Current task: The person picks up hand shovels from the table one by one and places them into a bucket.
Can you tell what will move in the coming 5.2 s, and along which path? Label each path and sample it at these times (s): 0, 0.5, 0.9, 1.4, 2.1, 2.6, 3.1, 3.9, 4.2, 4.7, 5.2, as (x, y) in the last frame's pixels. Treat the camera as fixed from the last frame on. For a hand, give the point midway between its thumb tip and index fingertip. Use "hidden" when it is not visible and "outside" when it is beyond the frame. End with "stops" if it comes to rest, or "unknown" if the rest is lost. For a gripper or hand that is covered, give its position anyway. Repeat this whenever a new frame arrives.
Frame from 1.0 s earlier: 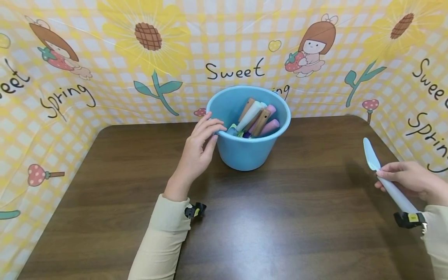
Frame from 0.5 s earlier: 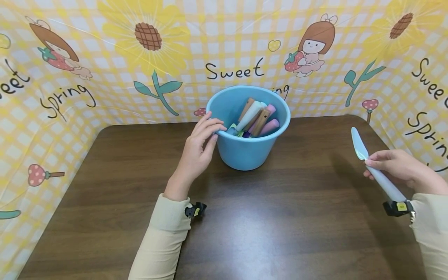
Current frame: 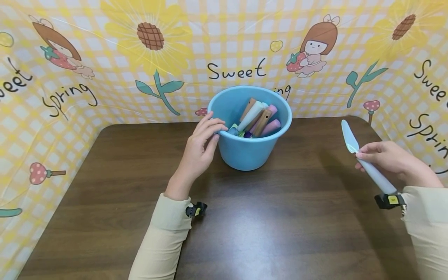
light blue hand shovel: (363, 159) (350, 150) (340, 140) (319, 118) (295, 99) (275, 96) (260, 96) (250, 106) (246, 112) (246, 124) hidden
right hand: (344, 158) (331, 147) (322, 138) (304, 117) (279, 100) (260, 98) (249, 101) (239, 106) (236, 113) (235, 119) unknown

